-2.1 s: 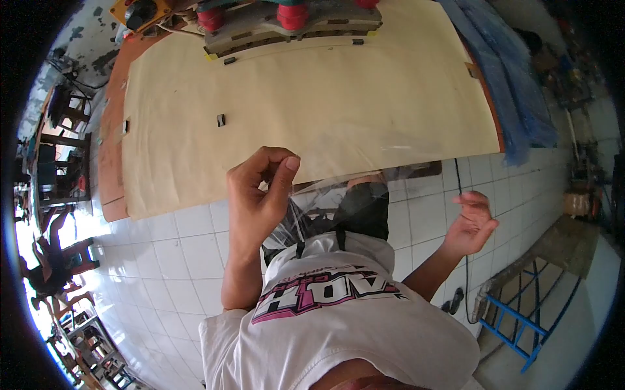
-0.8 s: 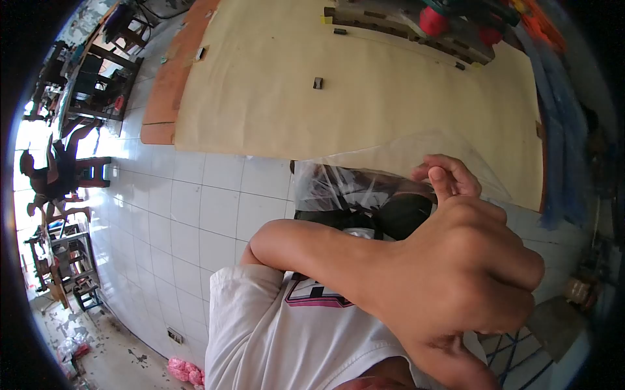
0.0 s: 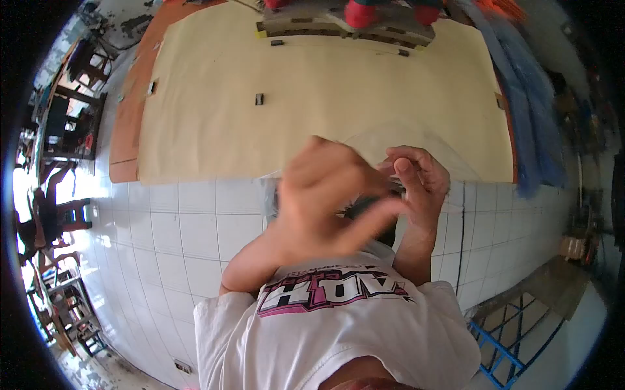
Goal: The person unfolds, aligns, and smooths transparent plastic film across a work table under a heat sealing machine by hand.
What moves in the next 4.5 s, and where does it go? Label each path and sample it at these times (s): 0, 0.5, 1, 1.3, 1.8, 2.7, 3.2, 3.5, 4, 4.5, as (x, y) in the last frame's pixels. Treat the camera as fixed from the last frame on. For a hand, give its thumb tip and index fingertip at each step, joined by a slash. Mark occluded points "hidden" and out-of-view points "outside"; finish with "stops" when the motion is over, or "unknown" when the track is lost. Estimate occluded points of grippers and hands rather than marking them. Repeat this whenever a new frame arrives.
transparent plastic film sheet: (379, 161) (379, 179) (382, 183) (381, 189) (379, 178) (393, 172) (389, 158) (388, 148) (373, 134) (340, 149)
left hand: (401, 209)/(380, 197) (358, 155)/(355, 135) (349, 136)/(338, 146) (283, 146)/(277, 163) (243, 195)/(244, 197) (244, 163)/(223, 166) (187, 117)/(175, 135) (197, 102)/(180, 127) (186, 73)/(176, 91) (155, 86)/(141, 102)
right hand: (401, 160)/(391, 152) (405, 167)/(391, 159) (403, 172)/(390, 167) (417, 172)/(404, 168) (439, 154)/(424, 147) (521, 180)/(511, 164) (530, 167)/(518, 144) (528, 163)/(512, 140) (485, 186)/(452, 135) (474, 297)/(452, 268)

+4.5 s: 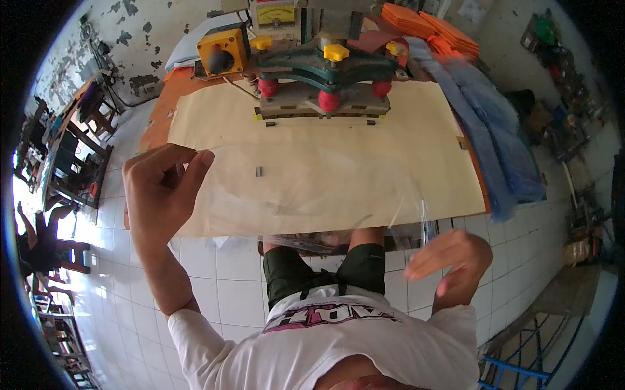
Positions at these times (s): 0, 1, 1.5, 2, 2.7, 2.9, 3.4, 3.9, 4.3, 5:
transparent plastic film sheet: (312, 197) (317, 187) (327, 176) (326, 175) (324, 177) (324, 178) (322, 178) (343, 185) (347, 191) (360, 198)
left hand: (204, 154)/(193, 162) (198, 172)/(173, 182) (213, 140)/(188, 152) (212, 145)/(189, 157) (212, 142)/(198, 154) (210, 140)/(195, 153) (201, 144)/(182, 158) (173, 149)/(160, 167) (149, 155)/(141, 170) (148, 151)/(141, 168)
right hand: (442, 298)/(416, 278) (446, 170)/(446, 170) (476, 134)/(476, 143) (478, 142)/(478, 149) (481, 153)/(469, 133) (481, 154)/(470, 132) (488, 153)/(478, 134) (483, 167)/(476, 128) (475, 185)/(470, 150) (486, 193)/(486, 139)

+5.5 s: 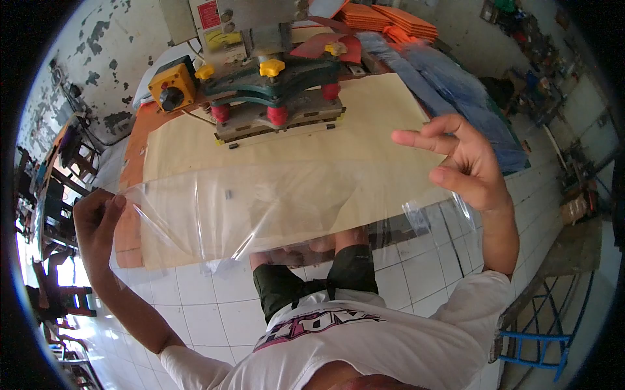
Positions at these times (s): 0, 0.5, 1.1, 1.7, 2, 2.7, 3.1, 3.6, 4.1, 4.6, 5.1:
transparent plastic film sheet: (298, 205) (291, 189) (271, 91) (280, 173) (278, 145) (305, 236) (299, 207) (293, 203) (286, 202) (281, 203) (280, 199)
left hand: (119, 196)/(116, 209) (141, 189)/(133, 198) (125, 124)/(112, 130) (84, 231)/(68, 227) (110, 180)/(93, 187) (155, 233)/(132, 235) (214, 184)/(212, 187) (218, 190)/(211, 172) (217, 201)/(205, 182) (149, 195)/(147, 180) (284, 255)/(303, 234)
right hand: (439, 173)/(427, 125) (427, 132)/(420, 117) (456, 77)/(459, 73) (510, 117)/(521, 115) (478, 107)/(492, 106) (467, 130)/(471, 123) (375, 154)/(378, 150) (365, 144)/(363, 129) (364, 163)/(364, 142) (369, 172)/(370, 152) (370, 171)/(369, 151)

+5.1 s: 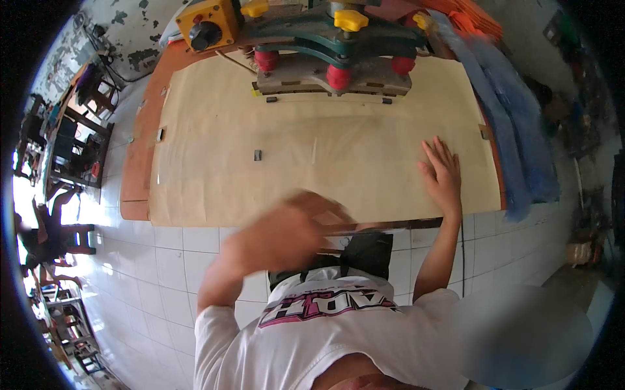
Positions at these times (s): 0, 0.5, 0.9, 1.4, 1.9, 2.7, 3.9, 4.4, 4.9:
left hand: (319, 250)/(346, 230) outside outside outside outside outside (316, 177)/(315, 169) (314, 177)/(317, 153) (287, 167)/(288, 146)

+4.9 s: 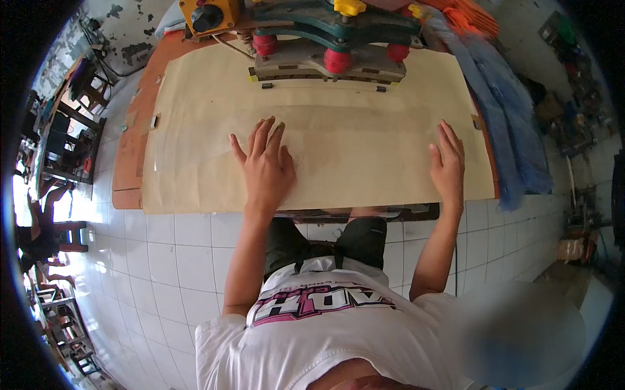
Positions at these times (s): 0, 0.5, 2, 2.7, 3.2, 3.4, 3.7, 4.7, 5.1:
transparent plastic film sheet: (314, 159) (328, 163) (325, 120) (323, 119) (323, 116) (326, 117) (329, 117) stops
left hand: (283, 149)/(284, 127) (198, 158)/(198, 161) (320, 142)/(320, 119) (332, 156)/(325, 113) (330, 158)/(325, 112) (330, 161)/(324, 113) (335, 162)/(323, 112) unknown
right hand: (433, 144)/(440, 124) (497, 176)/(498, 154) (360, 145)/(363, 121) unknown

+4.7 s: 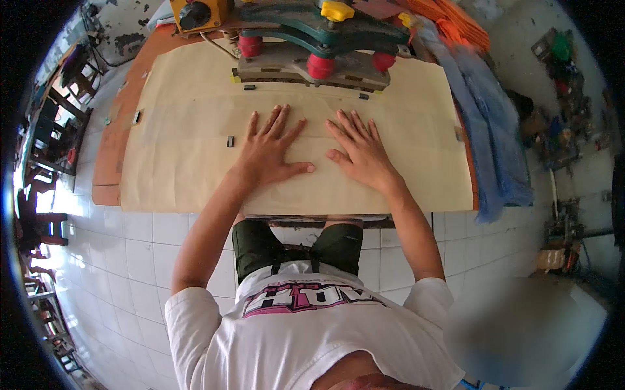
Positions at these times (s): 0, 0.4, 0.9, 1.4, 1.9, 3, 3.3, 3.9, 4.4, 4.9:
transparent plastic film sheet: (312, 120) (312, 119) (312, 119) (300, 123) (306, 118) (293, 117) (287, 114) (281, 116) (284, 127) (276, 118)

